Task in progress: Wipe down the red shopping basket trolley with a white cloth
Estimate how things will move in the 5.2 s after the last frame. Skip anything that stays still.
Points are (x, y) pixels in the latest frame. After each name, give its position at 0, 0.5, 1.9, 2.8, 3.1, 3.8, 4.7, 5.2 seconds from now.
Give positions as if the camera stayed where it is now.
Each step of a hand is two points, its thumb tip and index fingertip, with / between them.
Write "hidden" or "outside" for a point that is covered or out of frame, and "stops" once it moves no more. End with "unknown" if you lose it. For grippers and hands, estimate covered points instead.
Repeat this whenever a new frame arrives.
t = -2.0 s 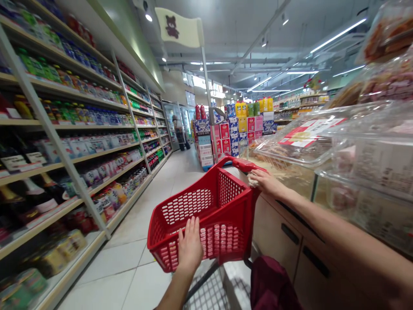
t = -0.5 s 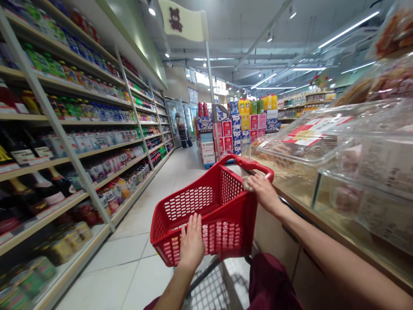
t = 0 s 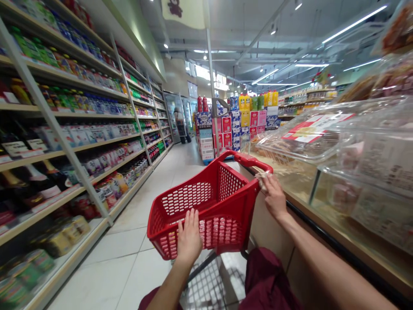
white cloth: (261, 178) (243, 213) (173, 221) (215, 198) (202, 208) (221, 196) (207, 205) (210, 201)
left hand: (193, 237)/(196, 212) (193, 238)/(197, 213) (144, 258)/(154, 229) (162, 249)/(169, 226) (180, 243)/(183, 219) (181, 244)/(184, 220) (181, 245)/(186, 221) (183, 246)/(187, 222)
right hand: (267, 195)/(260, 183) (254, 213)/(244, 202) (172, 251)/(162, 246) (214, 201)/(210, 200) (213, 207)/(207, 204) (230, 197)/(223, 192) (219, 203)/(212, 199) (214, 207)/(207, 202)

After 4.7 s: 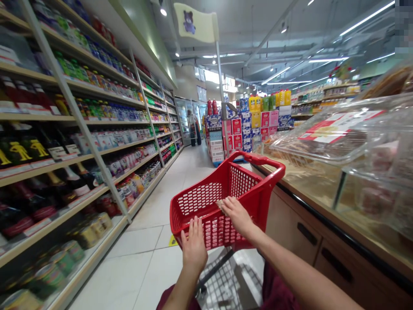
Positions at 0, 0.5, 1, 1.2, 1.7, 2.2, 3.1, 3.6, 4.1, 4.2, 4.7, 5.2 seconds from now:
red shopping basket trolley: (223, 206) (223, 205) (223, 204) (224, 205) (224, 203) (224, 204) (219, 198) (219, 193) stops
white cloth: (221, 205) (224, 201) (227, 199) (205, 216) (214, 206) (226, 203) (219, 213) (229, 217) (229, 213) (239, 208) (227, 216) (228, 236)
left hand: (197, 242)/(201, 219) (199, 243)/(202, 220) (193, 245)/(190, 222) (192, 246)/(191, 223) (187, 249)/(184, 226) (185, 246)/(184, 225) (206, 249)/(205, 224) (209, 241)/(211, 218) (209, 239)/(214, 218) (209, 239)/(214, 219) (214, 228)/(221, 220) unknown
right hand: (233, 203)/(226, 198) (228, 207)/(221, 201) (228, 207)/(221, 201) (215, 216)/(208, 210) (212, 214)/(206, 208) (233, 207)/(224, 201) (226, 218)/(217, 212) (230, 226)/(222, 218) (235, 218)/(228, 211) (237, 217)/(231, 209) (226, 233)/(221, 226) (230, 241)/(226, 237)

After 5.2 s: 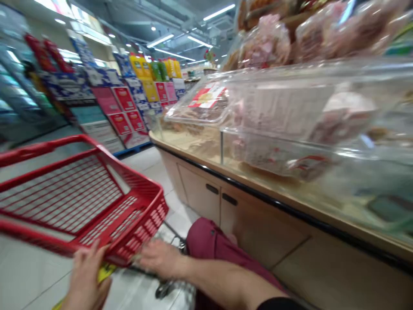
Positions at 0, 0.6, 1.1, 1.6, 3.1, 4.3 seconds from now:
red shopping basket trolley: (98, 212) (98, 215) (95, 218) (92, 220) stops
white cloth: (137, 257) (137, 252) (151, 209) (155, 229) outside (129, 240)
right hand: (140, 263)/(134, 262) (146, 251)/(132, 254) (159, 224)/(152, 213) (167, 232)/(153, 229) outside (142, 263)/(132, 266)

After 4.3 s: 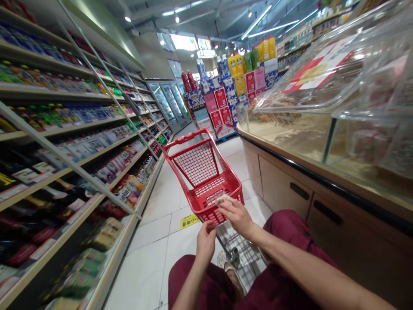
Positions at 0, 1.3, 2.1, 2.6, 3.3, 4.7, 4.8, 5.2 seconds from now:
white cloth: (221, 201) (240, 190) (233, 190) (232, 193) (218, 201) (240, 194) (224, 205) (221, 209)
left hand: (215, 232)/(215, 225) (222, 233)/(227, 216) (209, 226)/(209, 207) (209, 231)/(209, 211) (207, 231)/(208, 211) (211, 231)/(210, 209) (211, 231)/(209, 209) (202, 233)/(200, 211)
right hand: (227, 220)/(221, 218) (247, 201)/(239, 201) (235, 195)/(228, 188) (233, 203)/(227, 199) (226, 207)/(217, 201) (241, 205)/(232, 193) (233, 210)/(224, 198) (229, 211)/(221, 199)

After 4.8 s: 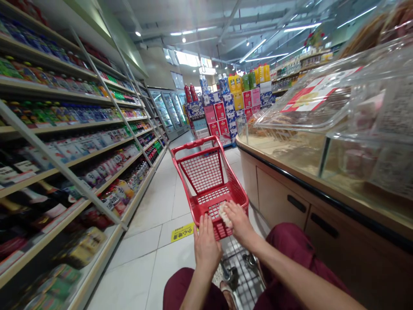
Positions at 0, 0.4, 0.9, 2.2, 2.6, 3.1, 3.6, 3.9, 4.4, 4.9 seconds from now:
white cloth: (225, 214) (222, 218) (207, 227) (232, 208) (237, 205) (245, 201) (225, 218) (237, 211) (229, 214) (247, 199)
left hand: (211, 241)/(210, 218) (201, 243)/(199, 219) (200, 245)/(199, 220) (212, 243)/(212, 218) (214, 244)/(213, 219) (215, 245)/(212, 219) (215, 243)/(216, 219) (215, 244)/(215, 219) (215, 244)/(215, 220) (219, 241)/(216, 219)
right hand: (234, 219)/(224, 206) (230, 220)/(222, 208) (219, 226)/(212, 213) (240, 215)/(230, 204) (241, 212)/(233, 202) (247, 211)/(238, 200) (241, 218)/(229, 207) (248, 213)/(236, 202) (243, 217)/(231, 206) (251, 212)/(240, 200)

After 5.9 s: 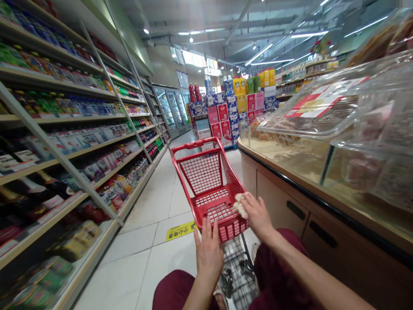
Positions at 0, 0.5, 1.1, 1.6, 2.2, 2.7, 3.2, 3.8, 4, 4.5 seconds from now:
white cloth: (240, 205) (235, 214) (241, 205) (229, 217) (238, 205) (233, 214) (215, 226) (235, 213) (228, 216) (243, 206)
right hand: (243, 215)/(234, 204) (242, 217)/(232, 206) (243, 215)/(234, 203) (239, 220)/(229, 207) (239, 216)/(230, 204) (240, 220)/(231, 206) (227, 227)/(217, 214) (240, 221)/(231, 206) (237, 223)/(227, 209) (246, 216)/(237, 204)

